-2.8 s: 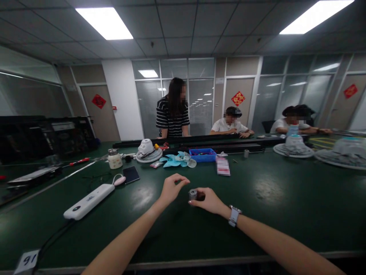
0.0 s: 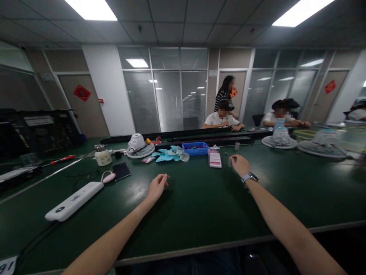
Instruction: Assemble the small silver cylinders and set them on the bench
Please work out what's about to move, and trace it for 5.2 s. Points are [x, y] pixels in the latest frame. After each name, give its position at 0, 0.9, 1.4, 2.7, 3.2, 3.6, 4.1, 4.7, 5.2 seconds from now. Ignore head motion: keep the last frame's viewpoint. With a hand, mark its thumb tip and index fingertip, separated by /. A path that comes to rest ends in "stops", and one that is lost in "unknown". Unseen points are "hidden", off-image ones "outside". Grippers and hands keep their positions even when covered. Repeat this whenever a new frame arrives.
small silver cylinder: [230, 162] [230, 162] [231, 163] [190, 185] [186, 191] [185, 190] [184, 192] [184, 193] [219, 162]
left hand: [130, 174]/[131, 178] [132, 176]/[132, 178] [132, 176]/[132, 179] [138, 179]/[137, 179] [148, 186]/[149, 185] [147, 181]/[147, 184] [138, 188]/[138, 189] [140, 191]/[141, 191] [135, 180]/[136, 183]
right hand: [196, 157]/[196, 157] [195, 156]/[195, 157] [191, 161]/[195, 160] [149, 187]/[155, 181] [144, 201]/[149, 192] [144, 201]/[149, 192] [144, 201]/[148, 191] [144, 201]/[148, 191] [173, 161]/[178, 160]

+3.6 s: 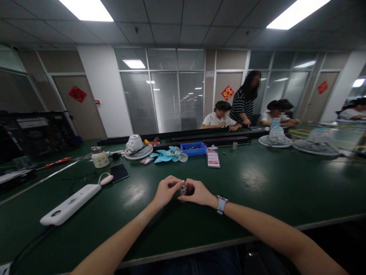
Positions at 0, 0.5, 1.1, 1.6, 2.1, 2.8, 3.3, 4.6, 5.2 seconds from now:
small silver cylinder: [183, 189] [182, 191] [182, 192] [216, 161] [228, 162] stops
left hand: [145, 182]/[146, 184] [137, 188]/[137, 189] [138, 192]/[140, 191] [133, 181]/[135, 183] [134, 181]/[135, 184] [128, 177]/[129, 178] stops
right hand: [143, 202]/[147, 192] [143, 201]/[147, 192] [143, 202]/[147, 192] [171, 161]/[175, 160] [187, 161]/[191, 160] [151, 177]/[148, 169] [138, 199]/[131, 194] [184, 156]/[181, 155] [196, 156]/[194, 154]

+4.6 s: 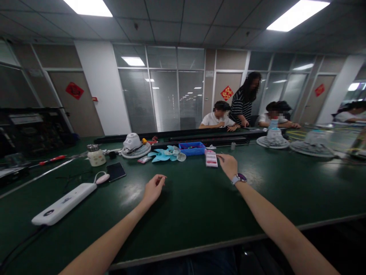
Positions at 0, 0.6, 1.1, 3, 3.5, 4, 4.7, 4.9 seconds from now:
small silver cylinder: [224, 162] [224, 162] [224, 162] [225, 162] [182, 187] [182, 189] stops
left hand: [127, 178]/[128, 178] [127, 178]/[128, 178] [127, 178]/[128, 179] [129, 179]/[129, 179] [138, 183]/[138, 177] [142, 185]/[143, 183] [139, 178]/[141, 179] [134, 181]/[135, 181]
right hand: [182, 156]/[179, 154] [194, 156]/[192, 154] [190, 155]/[187, 153] [182, 158]/[185, 155] [141, 193]/[139, 181] [140, 196]/[139, 186] stops

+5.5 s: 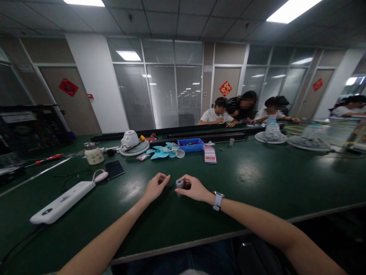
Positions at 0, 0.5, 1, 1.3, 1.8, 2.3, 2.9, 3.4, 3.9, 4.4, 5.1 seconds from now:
small silver cylinder: [180, 185] [215, 155] [224, 157] [221, 157] [221, 157] [221, 157] [221, 157] [221, 157] [220, 157] [173, 183] [174, 188]
left hand: [132, 177]/[130, 180] [126, 175]/[124, 180] [126, 176]/[124, 180] [125, 176]/[124, 180] [122, 170]/[122, 175] [123, 170]/[122, 175] [124, 171]/[123, 175] [125, 171]/[123, 176] [126, 172]/[125, 176] [135, 176]/[133, 174] [140, 182]/[141, 181]
right hand: [139, 193]/[140, 184] [172, 155]/[176, 152] [184, 156]/[189, 154] [167, 158]/[169, 151] [134, 193]/[127, 191] [165, 161]/[158, 161] [188, 154]/[183, 154] [187, 152]/[184, 151] [184, 156]/[187, 153] [140, 185]/[140, 174] [136, 196]/[137, 185]

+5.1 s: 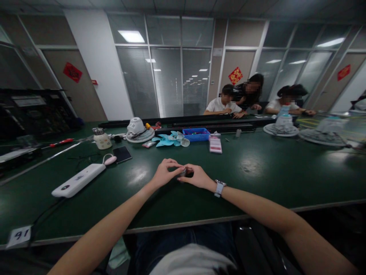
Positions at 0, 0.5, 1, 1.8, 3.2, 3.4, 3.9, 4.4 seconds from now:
small silver cylinder: [183, 173] [183, 173] [183, 173] [231, 147] stops
left hand: [146, 168]/[146, 167] [144, 164]/[145, 165] [139, 169]/[138, 171] [136, 163]/[137, 166] [128, 161]/[131, 161] stops
right hand: [141, 181]/[142, 171] [142, 180]/[142, 170] [142, 180]/[142, 171] [188, 145]/[191, 143] [142, 178]/[137, 177] [149, 169]/[143, 167] [195, 143]/[191, 140] [195, 143]/[190, 140]

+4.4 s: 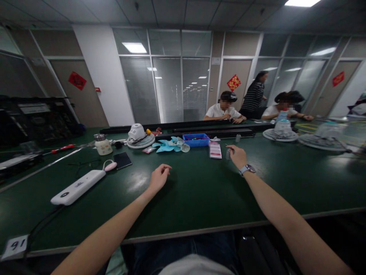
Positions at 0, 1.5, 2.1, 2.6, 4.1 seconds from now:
small silver cylinder: [228, 154] [228, 155] [184, 176] [183, 178] [232, 153]
left hand: [130, 168]/[133, 168] [133, 169]/[135, 169] [142, 171]/[143, 167] [147, 173]/[149, 171] [133, 167]/[136, 168]
right hand: [195, 149]/[190, 146] [188, 152]/[195, 153] [146, 178]/[149, 172] [145, 183]/[148, 176] [191, 152]/[198, 147]

